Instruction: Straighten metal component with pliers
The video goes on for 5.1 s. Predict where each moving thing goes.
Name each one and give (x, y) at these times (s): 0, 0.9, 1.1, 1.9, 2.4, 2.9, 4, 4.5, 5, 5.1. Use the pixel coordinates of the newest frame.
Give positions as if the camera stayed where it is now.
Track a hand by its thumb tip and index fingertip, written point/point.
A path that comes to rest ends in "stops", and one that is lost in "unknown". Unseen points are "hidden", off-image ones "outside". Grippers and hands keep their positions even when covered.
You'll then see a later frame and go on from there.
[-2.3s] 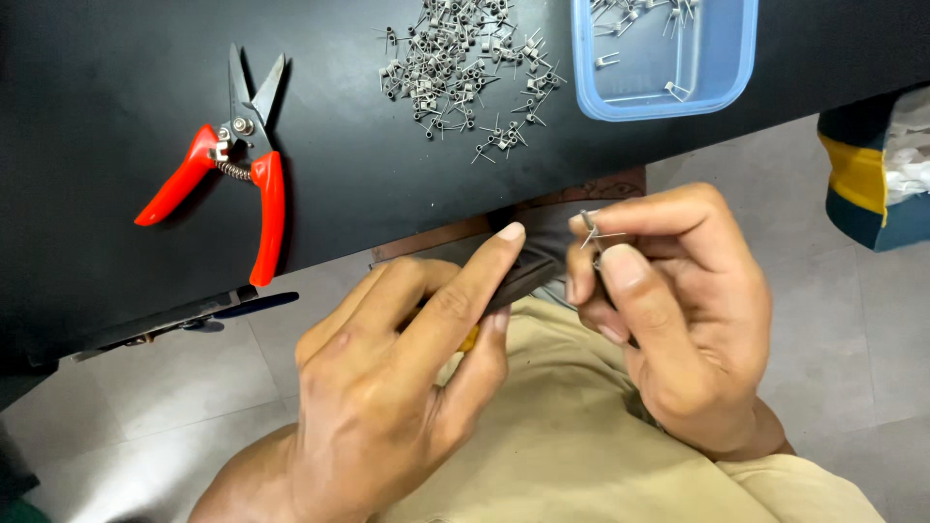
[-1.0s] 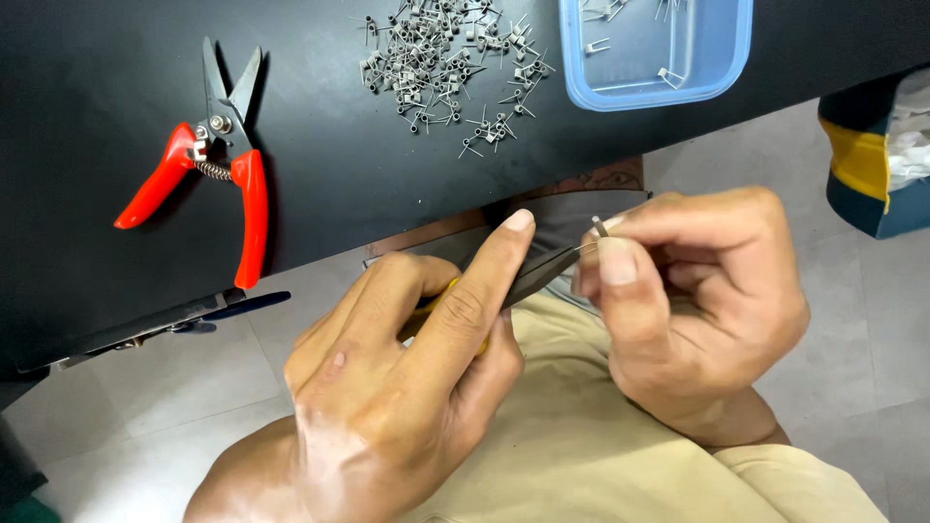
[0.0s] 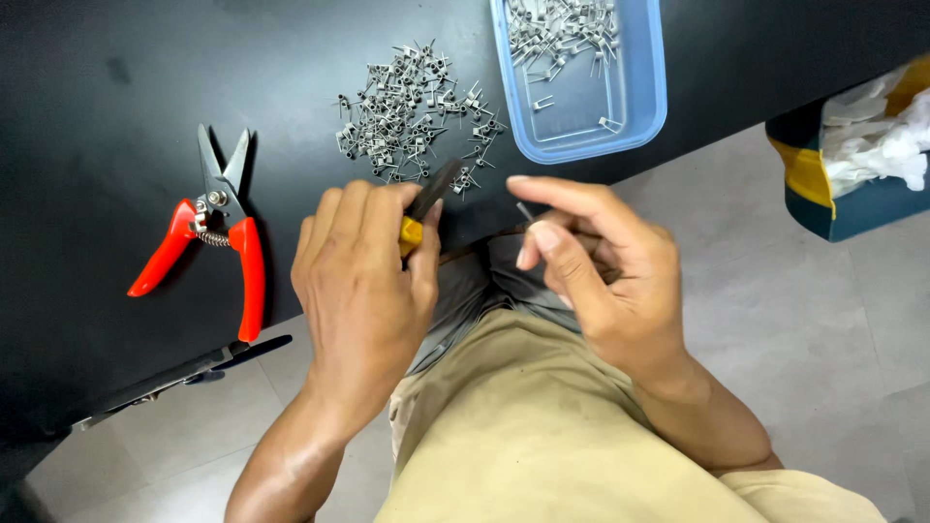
yellow-handled pliers: (411, 228) (356, 245) (407, 224) (396, 276) (402, 304) (427, 342) (451, 350) (463, 343) (468, 358) (471, 370)
black-handled metal rod tool: (549, 247) (514, 243) (530, 244) (514, 273) (551, 269) (553, 292) (597, 291) (588, 294) (595, 304) (598, 309)
small wire coil: hidden hidden hidden (449, 245) (509, 249) (506, 275) (557, 260) (549, 271) (557, 277) (561, 282)
left hand: (429, 207)/(414, 205) (371, 234)/(381, 190) (417, 227)/(432, 150) (433, 244)/(427, 240) (439, 290)/(426, 270) (451, 326)/(459, 267) (467, 329)/(480, 275) (475, 313)/(493, 261) (479, 325)/(495, 281) (469, 334)/(495, 287)
right hand: (543, 230)/(521, 185) (506, 215)/(484, 196) (524, 221)/(498, 198) (498, 254)/(482, 240) (521, 251)/(516, 233) (520, 281)/(518, 262) (570, 262)/(570, 244) (560, 273)/(561, 256) (572, 286)/(586, 263) (576, 288)/(589, 264)

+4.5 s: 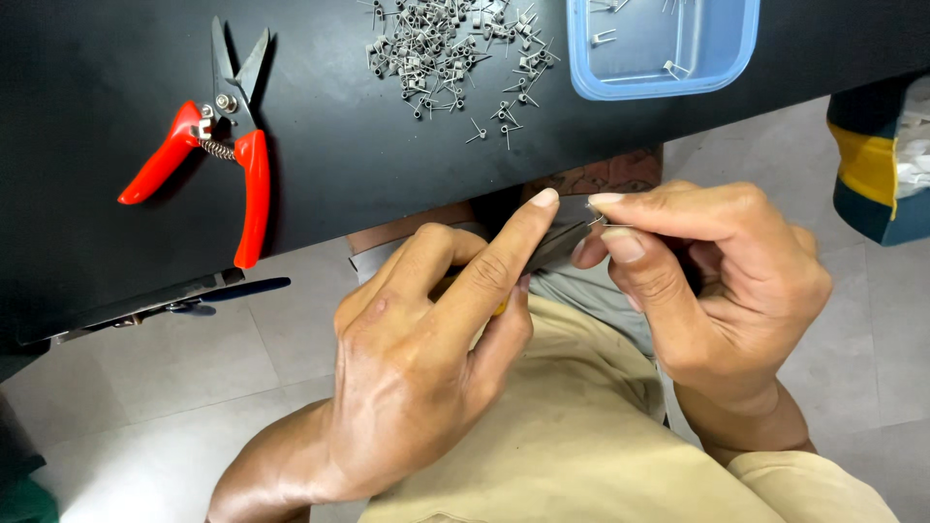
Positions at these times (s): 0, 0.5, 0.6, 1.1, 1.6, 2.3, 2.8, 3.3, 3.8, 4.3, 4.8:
yellow-handled pliers: (491, 291) (495, 307) (497, 319) (481, 307) (494, 292) (494, 298) (493, 291) (483, 295) (484, 268) (484, 250) (484, 236)
black-handled metal rod tool: (639, 250) (643, 264) (646, 270) (633, 290) (646, 271) (648, 270) (649, 263) (709, 168) (732, 194) (716, 197) (676, 235)
small wire coil: (599, 219) (606, 228) (610, 234) (607, 254) (636, 232) (635, 239) (631, 231) hidden hidden hidden hidden
left hand: (506, 262)/(539, 199) (508, 276)/(539, 220) (497, 283)/(539, 228) (500, 281)/(544, 232) (506, 273)/(559, 230) (509, 271)/(565, 235) (489, 260)/(553, 213) (495, 282)/(516, 246) (481, 212)/(476, 191) (488, 218)/(487, 206) (493, 257)/(502, 239)
right hand: (611, 223)/(613, 205) (621, 240)/(638, 219) (625, 243)/(641, 221) (633, 249)/(619, 259) (672, 248)/(665, 231) (657, 221)/(629, 249) (647, 226)/(660, 229) (730, 121)/(764, 37) (756, 156)/(740, 103) (736, 155)/(716, 116) (684, 201)/(655, 151)

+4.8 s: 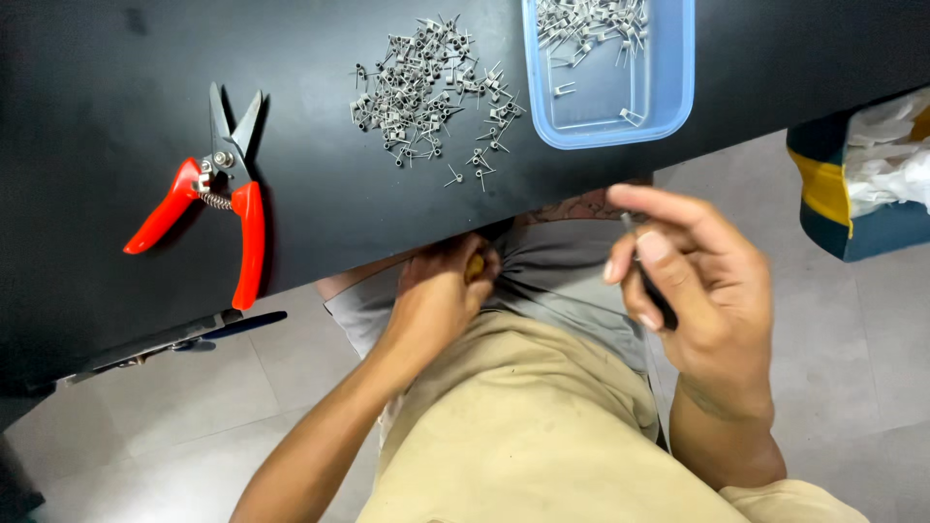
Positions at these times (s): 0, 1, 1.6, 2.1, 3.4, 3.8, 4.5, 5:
yellow-handled pliers: (474, 264) (405, 309) (454, 308) (464, 325) (467, 320) (469, 315) (441, 203) (446, 208)
black-handled metal rod tool: (644, 269) (571, 281) (596, 272) (589, 298) (611, 299) (617, 286) (592, 226) (552, 230)
small wire coil: hidden (506, 259) (546, 235) (567, 261) (597, 272) (595, 257) hidden hidden
left hand: (483, 284)/(491, 267) (475, 288)/(468, 249) (484, 294)/(498, 230) (491, 306)/(514, 253) (476, 296)/(522, 258) (475, 287)/(519, 242) (458, 179)/(445, 168) (448, 191)/(455, 174)
right hand: (648, 238)/(621, 192) (532, 275)/(521, 250) (562, 254)/(585, 226) (594, 266)/(578, 257) (615, 255)/(597, 277) (606, 257)/(615, 252) (587, 205)/(573, 150) (544, 206)/(515, 176)

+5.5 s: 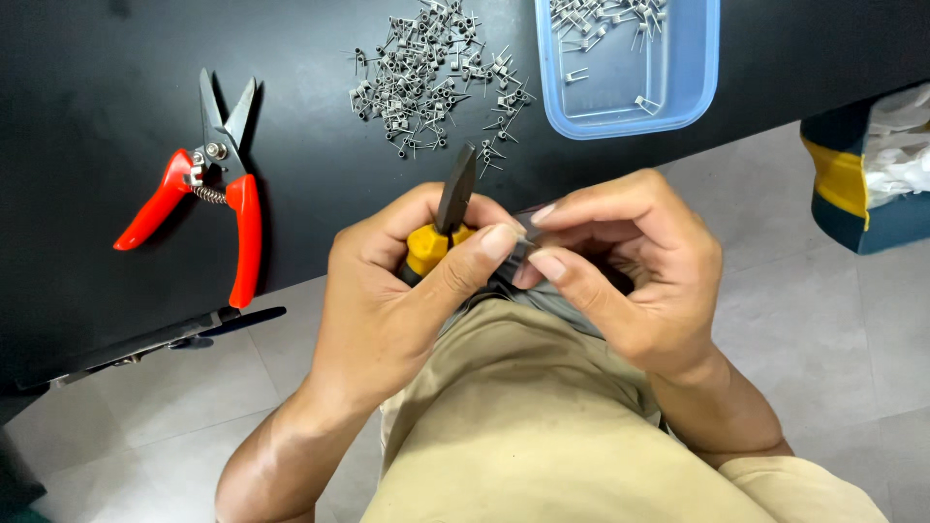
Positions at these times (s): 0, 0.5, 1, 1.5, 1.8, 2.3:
yellow-handled pliers: (436, 244) (481, 289) (497, 314) (480, 314) (486, 308) (498, 315)
black-handled metal rod tool: (581, 254) (635, 256) (648, 272) (626, 290) (630, 265) (625, 291)
small wire coil: (522, 237) (576, 214) (604, 228) (601, 252) (618, 230) (609, 252)
left hand: (509, 236)/(508, 241) (514, 268)/(532, 203) (513, 292)/(541, 226) (511, 288)/(544, 233) (501, 288)/(537, 237) (521, 288)/(556, 233)
right hand: (544, 257)/(555, 220) (594, 216)/(606, 205) (617, 244)/(639, 226) (631, 253)/(615, 252) (652, 250)/(637, 228) (639, 257)/(628, 252)

